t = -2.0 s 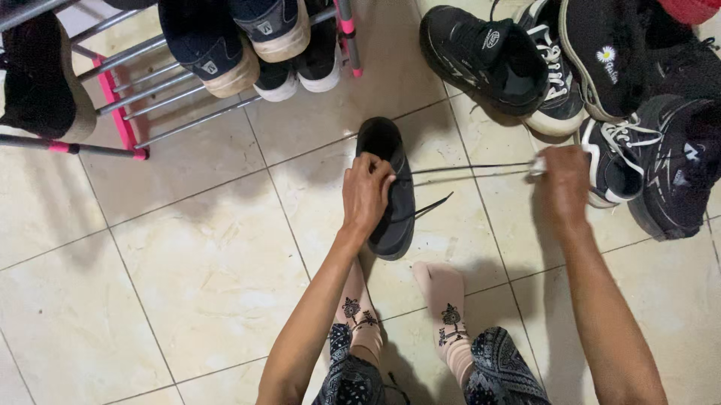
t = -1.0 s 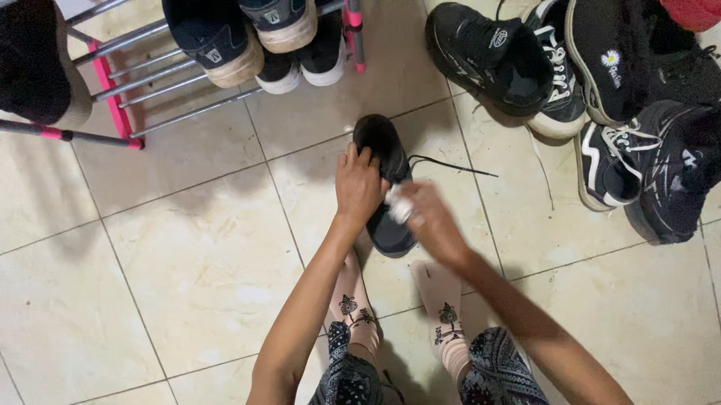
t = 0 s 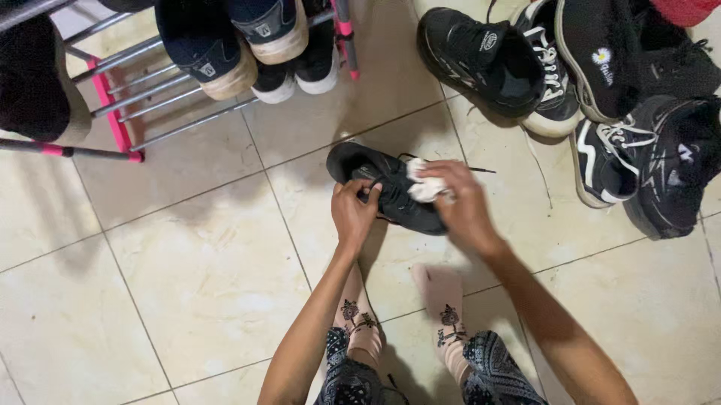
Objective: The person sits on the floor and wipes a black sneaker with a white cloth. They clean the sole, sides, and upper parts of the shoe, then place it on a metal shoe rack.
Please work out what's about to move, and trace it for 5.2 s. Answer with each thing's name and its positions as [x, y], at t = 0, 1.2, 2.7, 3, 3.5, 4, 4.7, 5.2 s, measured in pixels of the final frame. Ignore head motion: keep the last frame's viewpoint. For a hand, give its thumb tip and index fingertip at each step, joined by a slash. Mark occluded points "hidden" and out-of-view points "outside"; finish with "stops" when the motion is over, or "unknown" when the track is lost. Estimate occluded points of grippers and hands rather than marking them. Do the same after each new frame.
black lace-up sneaker: [389, 189] [390, 182] [402, 203] [403, 203] [404, 199] [422, 189] [424, 186] [428, 186]
white cloth: [426, 181] [417, 190] [451, 199] [430, 204] [439, 206] [435, 204] [434, 206] [467, 187]
left hand: [378, 186]/[372, 186] [362, 155]/[340, 133] [393, 247]/[345, 187] [396, 251]/[351, 190] [377, 220]/[329, 194] [378, 218]/[356, 204] [396, 237]/[374, 198] [399, 238]/[379, 197]
right hand: [443, 200]/[425, 182] [428, 210]/[409, 193] [456, 213]/[442, 201] [443, 223]/[435, 213] [461, 217]/[442, 199] [434, 209]/[430, 193] [447, 204]/[437, 187] [457, 202]/[452, 180]

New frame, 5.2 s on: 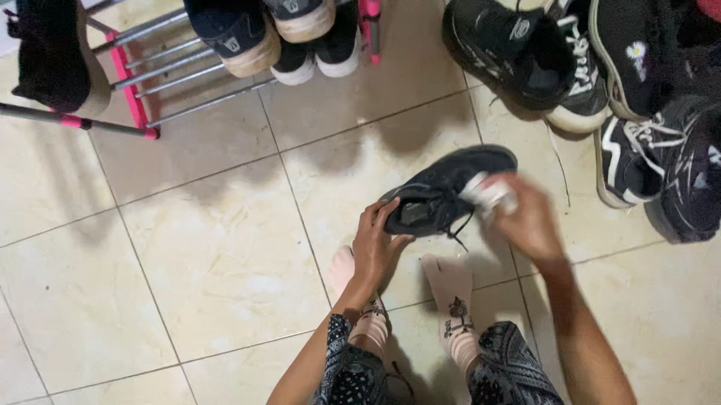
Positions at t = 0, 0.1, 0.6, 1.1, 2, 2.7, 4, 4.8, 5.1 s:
black lace-up sneaker: [446, 190] [441, 189] [449, 185] [455, 181] [438, 141] [460, 158] [394, 182] [396, 187] [395, 190]
white cloth: [488, 194] [502, 182] [409, 219] [412, 213] [466, 225] [506, 196] [465, 171] [444, 169] [455, 168]
left hand: [413, 241]/[395, 199] [410, 244]/[392, 201] [416, 243]/[399, 209] [417, 242]/[404, 208] [430, 207]/[405, 152] [431, 223]/[415, 159] [392, 231]/[352, 154] [384, 226]/[357, 145] [384, 223]/[349, 155]
right hand: [476, 208]/[472, 186] [491, 197]/[490, 177] [423, 215]/[409, 207] [428, 222]/[416, 205] [453, 222]/[452, 208] [502, 178]/[527, 157] [460, 184]/[474, 164] [446, 180]/[455, 156] [454, 177]/[453, 156]

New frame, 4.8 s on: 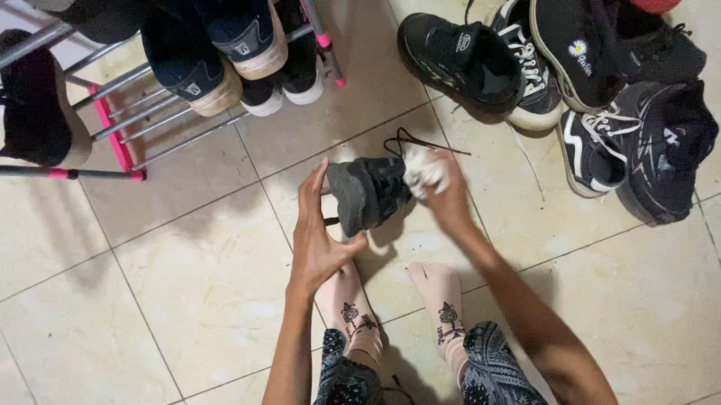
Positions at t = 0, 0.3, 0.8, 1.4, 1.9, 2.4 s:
black lace-up sneaker: [370, 194] [371, 196] [347, 183] [366, 165] [371, 156] [269, 171]
white cloth: [424, 171] [433, 169] [484, 163] [458, 155] [433, 184] [340, 199]
left hand: [364, 233]/[326, 159] [364, 230]/[322, 169] [302, 200]/[297, 189] [385, 186]/[341, 176] [389, 199]/[354, 174] [294, 220]/[258, 198]
right hand: [427, 182]/[432, 158] [434, 177]/[429, 158] [488, 168]/[488, 152] [455, 160]/[456, 135] [431, 189]/[428, 170] [339, 205]/[323, 185]

